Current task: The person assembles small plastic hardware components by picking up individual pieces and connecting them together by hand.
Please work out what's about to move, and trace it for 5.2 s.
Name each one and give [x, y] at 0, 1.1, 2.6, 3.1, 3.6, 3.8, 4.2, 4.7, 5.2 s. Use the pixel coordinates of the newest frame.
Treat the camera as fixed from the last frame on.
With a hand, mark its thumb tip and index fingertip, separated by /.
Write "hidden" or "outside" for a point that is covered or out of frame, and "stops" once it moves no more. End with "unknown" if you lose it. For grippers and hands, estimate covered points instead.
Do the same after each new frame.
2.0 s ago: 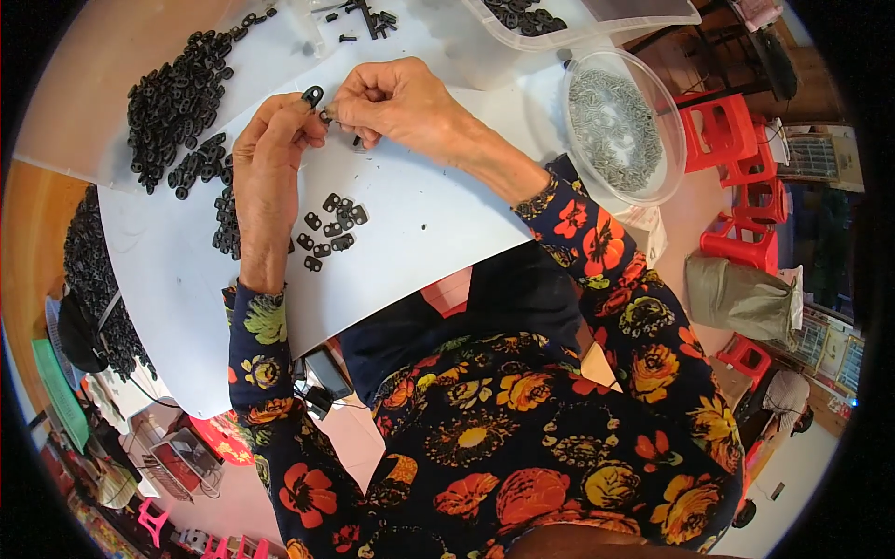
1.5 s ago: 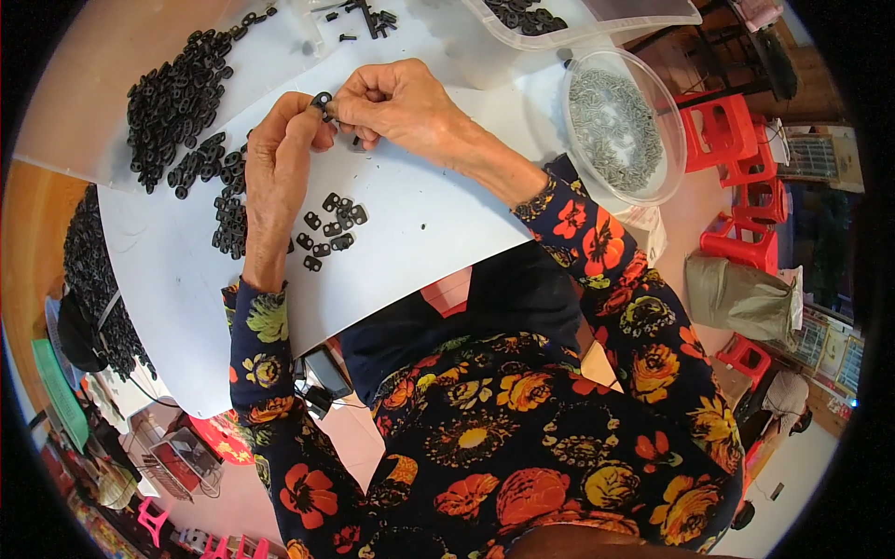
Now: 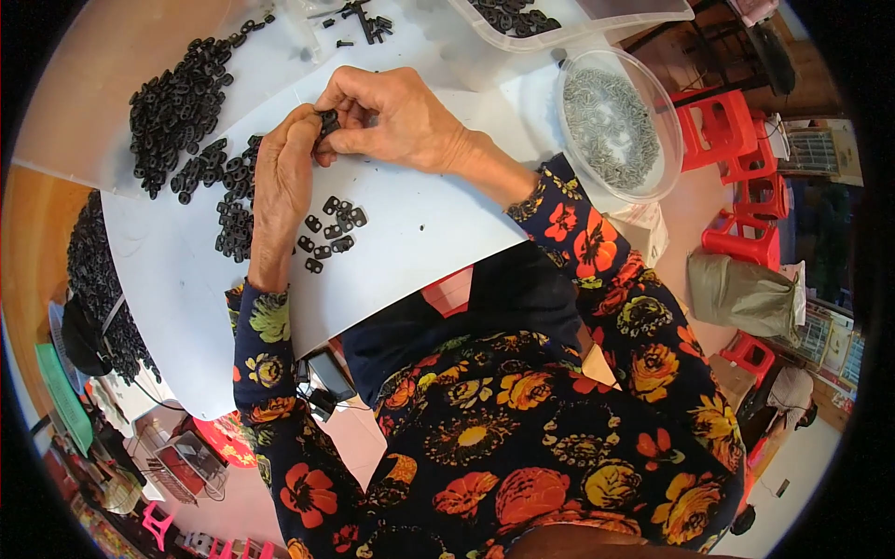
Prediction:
left hand: [309, 116]/[320, 143] [313, 116]/[327, 141] [247, 100]/[287, 126] [242, 98]/[278, 123] [227, 138]/[233, 129] [245, 136]/[252, 125] [263, 122]/[268, 117] [301, 121]/[307, 108] [303, 126]/[303, 129]
right hand: [333, 145]/[329, 112] [334, 140]/[341, 115] [375, 121]/[372, 117] [374, 108]/[378, 107] [362, 141]/[351, 132] [362, 145]/[358, 142] [364, 140]/[360, 136] [363, 130]/[354, 121] [347, 123]/[339, 115]

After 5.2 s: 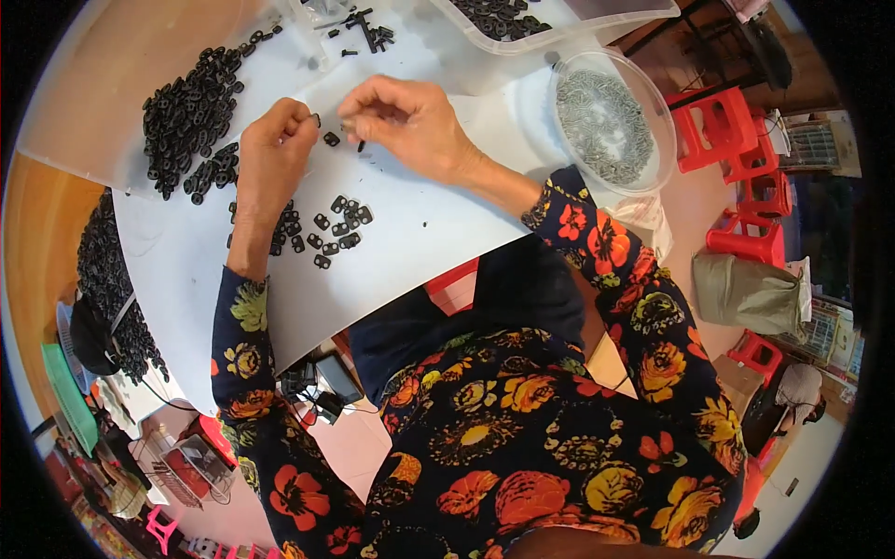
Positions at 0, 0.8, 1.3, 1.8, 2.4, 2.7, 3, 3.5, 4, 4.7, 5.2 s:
small black cord-lock insert: [315, 120] [329, 131] [330, 135] [330, 128] [326, 115] hidden hidden hidden hidden [320, 135] [326, 134]
black oval cord-lock housing: [293, 167] [293, 167] [293, 167] [293, 167] [293, 167] [293, 167] [293, 167] [293, 167] [318, 146] [306, 129] [315, 128]
left hand: [310, 130]/[310, 133] [323, 134]/[328, 129] [323, 137]/[328, 131] [325, 134]/[329, 133] [309, 118]/[320, 118] [261, 136]/[263, 129] [273, 142]/[277, 131] [292, 169]/[294, 156] [319, 150]/[315, 136] [290, 129]/[312, 129] [304, 125]/[320, 133]
right hand: [352, 126]/[344, 119] [341, 116]/[328, 99] [334, 124]/[329, 123] [335, 111]/[339, 118] [330, 110]/[331, 113] [343, 95]/[340, 94] [345, 88]/[339, 85] [336, 107]/[329, 106] [337, 98]/[334, 99] [336, 132]/[320, 114] [335, 132]/[319, 114]

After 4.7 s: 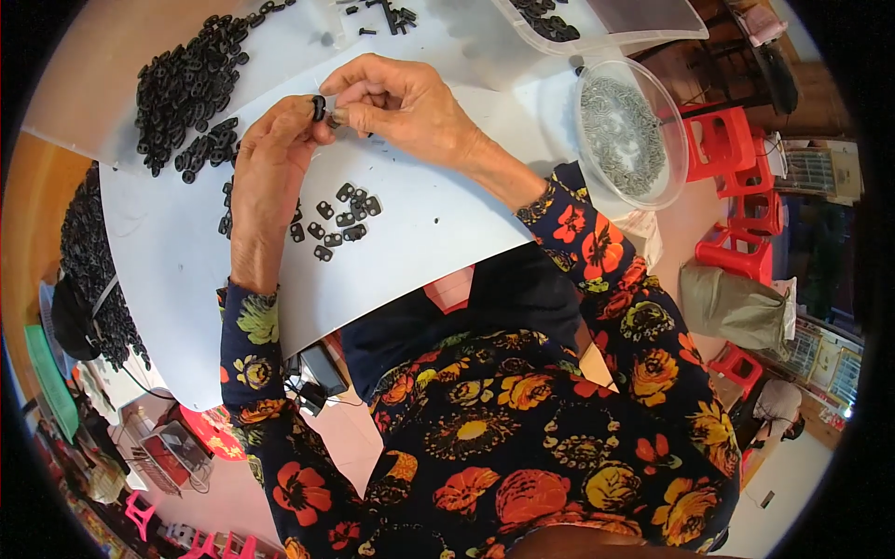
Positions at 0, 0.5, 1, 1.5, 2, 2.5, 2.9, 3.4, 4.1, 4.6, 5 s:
black oval cord-lock housing: [317, 108] [328, 107] [328, 110] [335, 117] [342, 120] [330, 118] hidden hidden hidden hidden hidden
small black cord-lock insert: [345, 118] [345, 118] [345, 118] [345, 118] [345, 118] [345, 118] [345, 118] [348, 116] [358, 94] [353, 94] [336, 97]
left hand: [298, 106]/[321, 109] [315, 103]/[330, 114] [314, 101]/[331, 124] [318, 104]/[333, 131] [327, 105]/[332, 139] [303, 96]/[327, 125] [263, 96]/[269, 91] [349, 125]/[342, 114] [335, 100]/[342, 89] [339, 96]/[354, 86] [322, 102]/[336, 98]
right hand: [348, 114]/[332, 93] [347, 113]/[331, 93] [337, 130]/[326, 95] [340, 139]/[336, 104] [340, 139]/[349, 111] [333, 132]/[336, 113] outside [373, 82]/[377, 73] [371, 101]/[362, 93] [373, 92]/[369, 88] [391, 67]/[391, 67]

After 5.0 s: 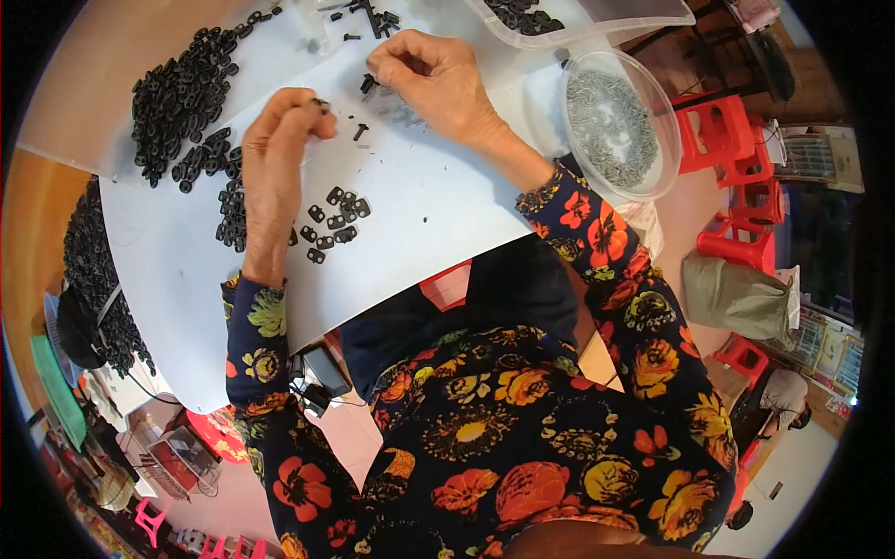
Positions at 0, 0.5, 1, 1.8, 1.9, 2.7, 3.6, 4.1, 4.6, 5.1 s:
small black cord-lock insert: [320, 105] [299, 112] [307, 111] [309, 115] [310, 115] [313, 116] [316, 117] [318, 120] [327, 123] [337, 127]
tiny metal spring: [364, 147] hidden hidden hidden hidden hidden hidden hidden hidden [344, 116]
left hand: [309, 110]/[323, 105] [286, 114]/[301, 120] [292, 111]/[308, 118] [300, 117]/[311, 125] [300, 116]/[311, 125] [301, 116]/[314, 125] [305, 118]/[317, 124] [308, 120]/[319, 127] unknown
right hand: [375, 71]/[375, 72] [375, 138]/[373, 135] [373, 143]/[372, 139] [391, 159]/[377, 155] [392, 155]/[379, 152] [392, 183]/[384, 181] [399, 196]/[390, 182] [388, 170]/[383, 166] [401, 173]/[383, 165] [357, 117]/[347, 111]

